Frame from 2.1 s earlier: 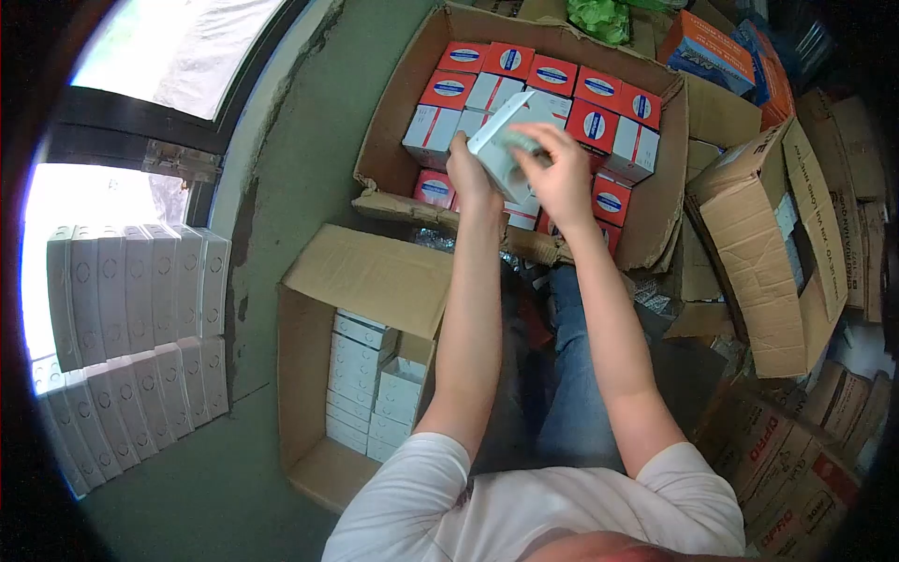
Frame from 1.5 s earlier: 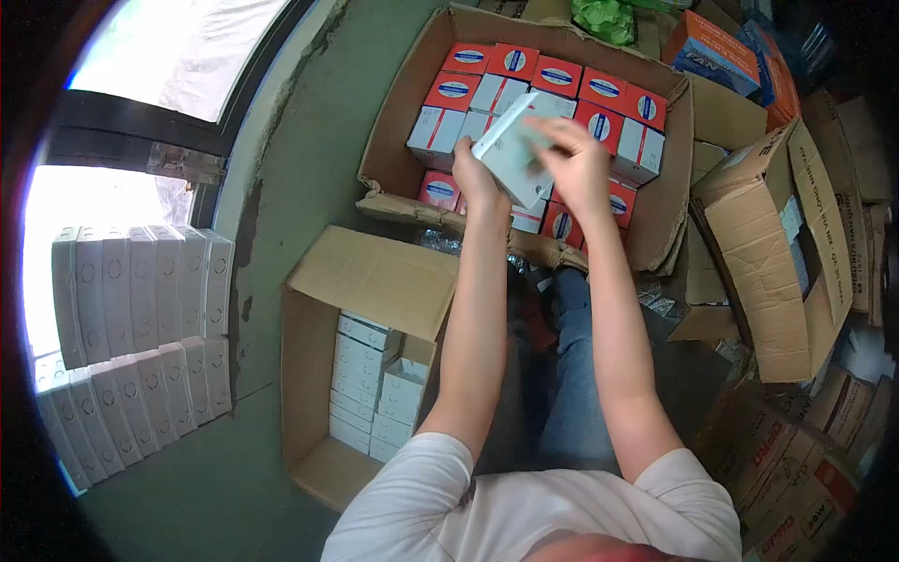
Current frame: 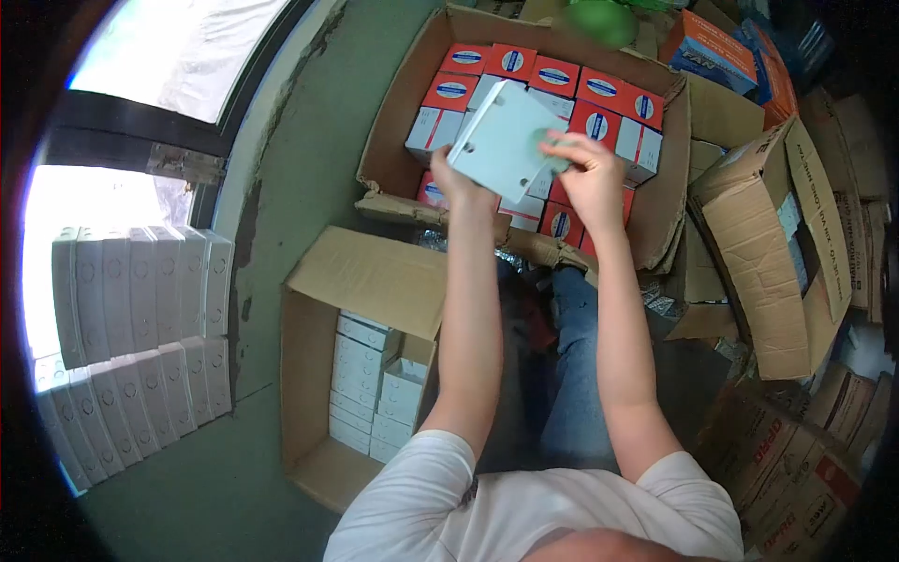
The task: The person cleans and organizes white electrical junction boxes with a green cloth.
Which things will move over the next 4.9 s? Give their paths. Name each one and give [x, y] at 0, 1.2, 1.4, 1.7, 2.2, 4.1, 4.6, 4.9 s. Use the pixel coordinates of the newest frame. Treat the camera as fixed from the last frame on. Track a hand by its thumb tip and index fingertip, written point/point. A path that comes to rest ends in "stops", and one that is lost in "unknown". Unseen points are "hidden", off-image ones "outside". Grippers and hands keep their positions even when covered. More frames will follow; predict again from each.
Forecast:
white junction box: [506, 140] [518, 150] [514, 145] [518, 148] [531, 153] [538, 207] [548, 177] [555, 154]
green cloth: [548, 149] [533, 160] [573, 134] [570, 130] [540, 132] hidden hidden hidden
left hand: [445, 141]/[473, 124] [455, 138]/[478, 132] [447, 137]/[474, 131] [457, 135]/[480, 132] [483, 134]/[504, 134] unknown
right hand: [560, 165]/[544, 142] [542, 177]/[525, 155] [573, 140]/[570, 114] [570, 136]/[563, 116] [540, 140]/[538, 121] [548, 225]/[538, 212] unknown

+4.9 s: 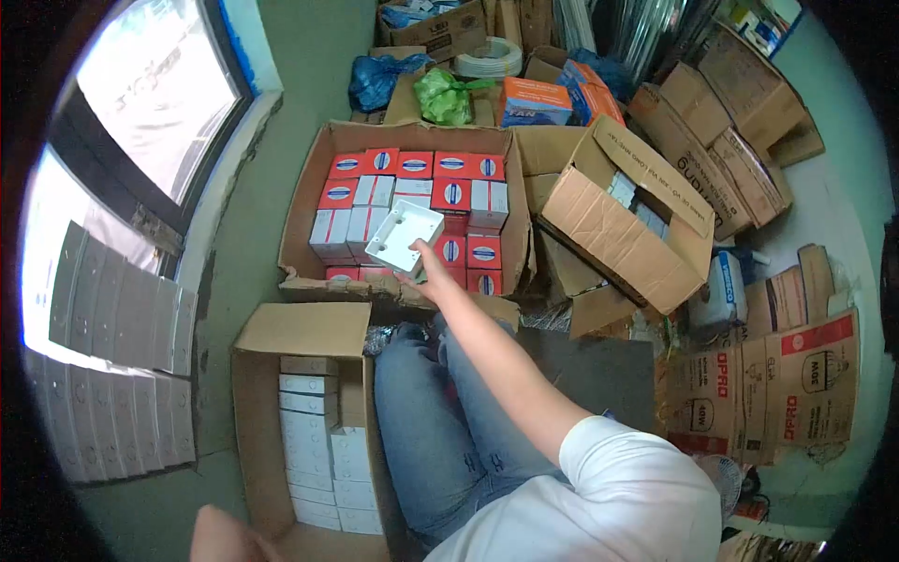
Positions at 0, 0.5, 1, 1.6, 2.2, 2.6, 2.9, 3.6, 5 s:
white junction box: [415, 201] [415, 165] [412, 177] [430, 155] [426, 162] [434, 165] [420, 166] [448, 182] [404, 200]
green cloth: hidden [411, 222] [421, 207] [434, 190] [441, 200] [447, 196] [444, 204] [453, 211] [427, 191]

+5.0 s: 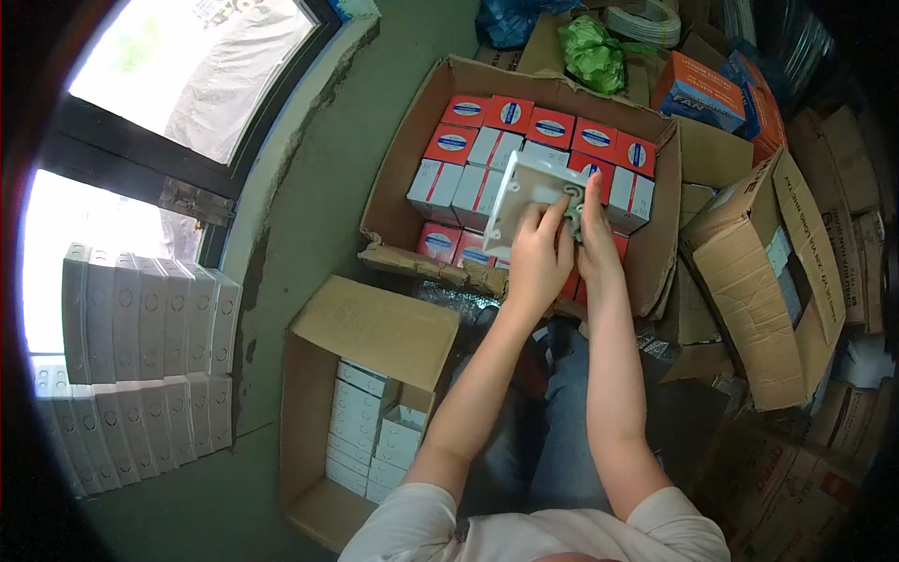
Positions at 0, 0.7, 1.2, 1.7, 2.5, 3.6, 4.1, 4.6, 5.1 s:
white junction box: [534, 202] [523, 224] [527, 213] [506, 213] [564, 186] [539, 185] [517, 195] [512, 191] [514, 209]
green cloth: [570, 208] [549, 224] [531, 199] [513, 213] [591, 232] [549, 239] [547, 245] [540, 237] [508, 235]
left hand: [571, 231]/[569, 205] [540, 227]/[545, 199] [519, 210]/[507, 186] [513, 213]/[514, 199] [575, 249]/[589, 222] [570, 230]/[570, 216] [530, 205]/[536, 196] [513, 201]/[524, 189] [490, 199]/[499, 183]
right hand: [603, 174]/[568, 178] [563, 173]/[540, 196] [571, 171]/[548, 185] [531, 190]/[528, 197] [626, 178]/[583, 177] [601, 180]/[565, 181] [578, 182]/[545, 187] [570, 177]/[537, 186] [551, 215]/[530, 210]

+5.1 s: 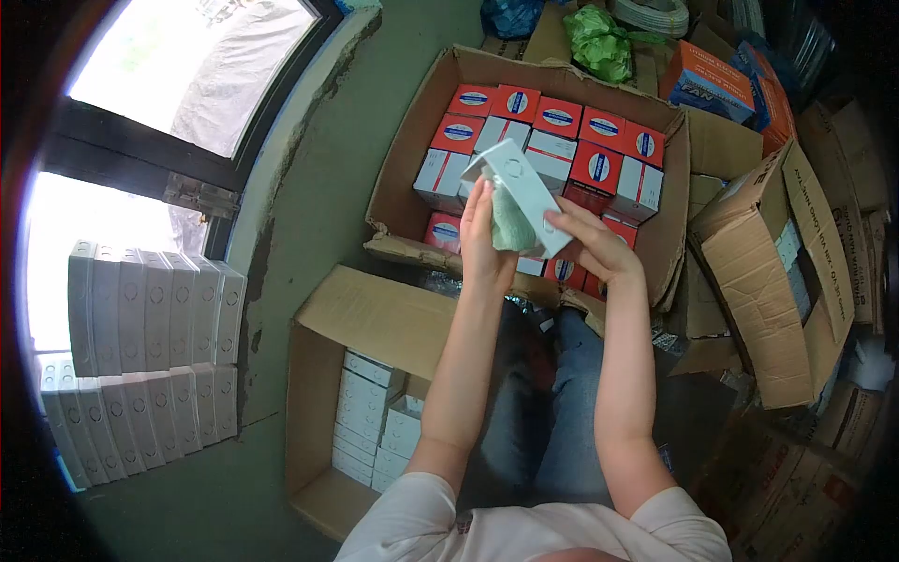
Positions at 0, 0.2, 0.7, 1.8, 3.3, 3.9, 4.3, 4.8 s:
white junction box: [517, 197] [516, 195] [506, 217] [547, 202] hidden hidden hidden hidden
green cloth: [511, 223] [549, 232] [527, 226] [543, 242] [381, 513] [394, 461] [400, 437] [373, 441]
left hand: [492, 187]/[502, 171] [540, 196]/[541, 184] [502, 187]/[514, 180] [522, 252]/[527, 241] [380, 519]/[379, 513] [395, 493]/[400, 488] [425, 432]/[425, 423] [418, 442]/[404, 430]
right hand: [555, 203]/[534, 198] [553, 194]/[536, 185] [531, 203]/[521, 196] [557, 200]/[558, 190] unknown

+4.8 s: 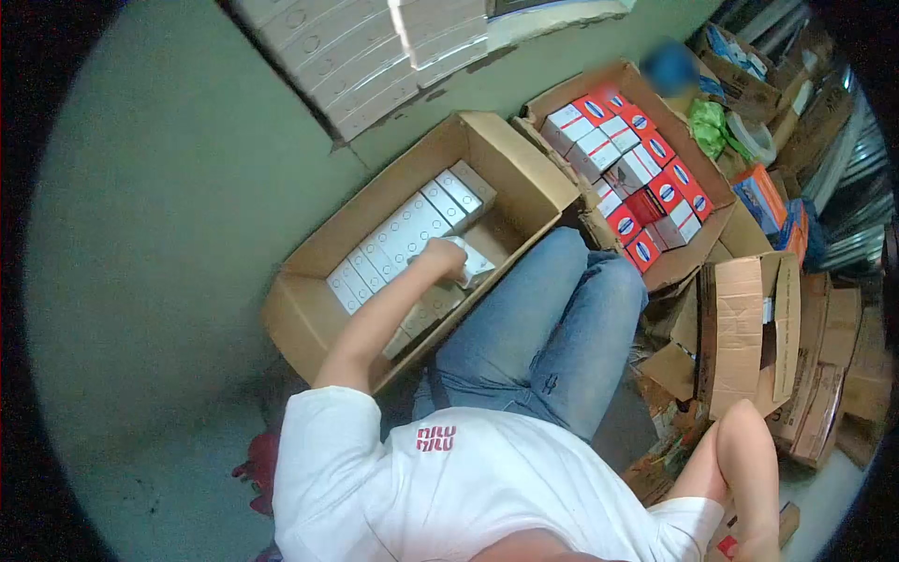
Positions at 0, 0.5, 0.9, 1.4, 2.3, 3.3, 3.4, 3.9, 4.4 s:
green cloth: [416, 261] [474, 232] [561, 192] [674, 170] [694, 169] [700, 180] [688, 166] [703, 192] [697, 176]
white junction box: [468, 261] [523, 223] [593, 175] [684, 177] [683, 185] [697, 185] [700, 189] [686, 180] [683, 174]

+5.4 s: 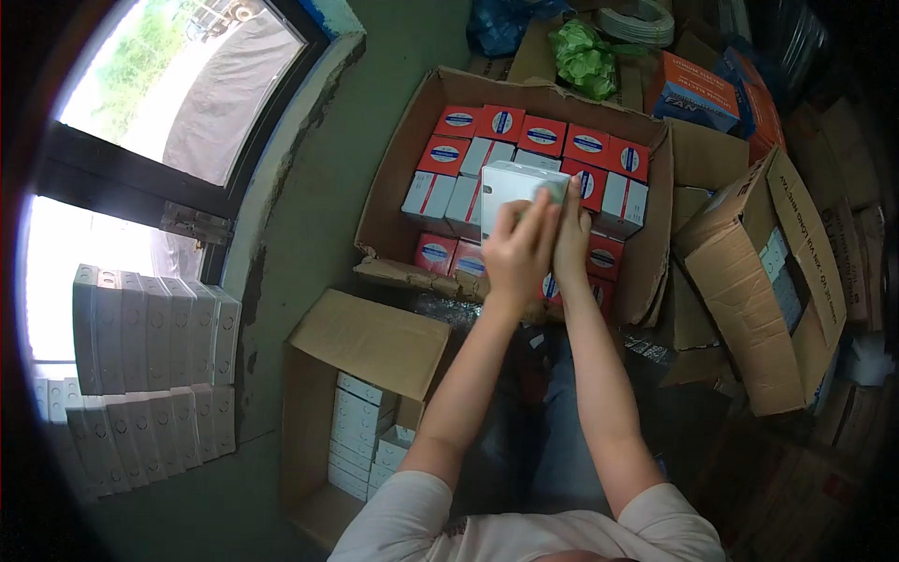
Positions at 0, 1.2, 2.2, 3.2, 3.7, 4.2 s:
green cloth: [549, 194] [534, 198] [562, 221] [568, 222] [567, 222] [599, 234]
white junction box: [520, 201] [546, 212] [551, 213] [579, 192] [582, 201] [583, 192]
left hand: [547, 208]/[539, 188] [526, 201]/[525, 193] [562, 232]/[564, 219] [573, 240]/[576, 224] [572, 234]/[578, 217] [582, 252]/[603, 232]
right hand: [582, 186]/[546, 200] [590, 193]/[579, 218] [588, 181]/[550, 206] [602, 185]/[581, 180] [596, 210]/[584, 198] [571, 235]/[571, 219]

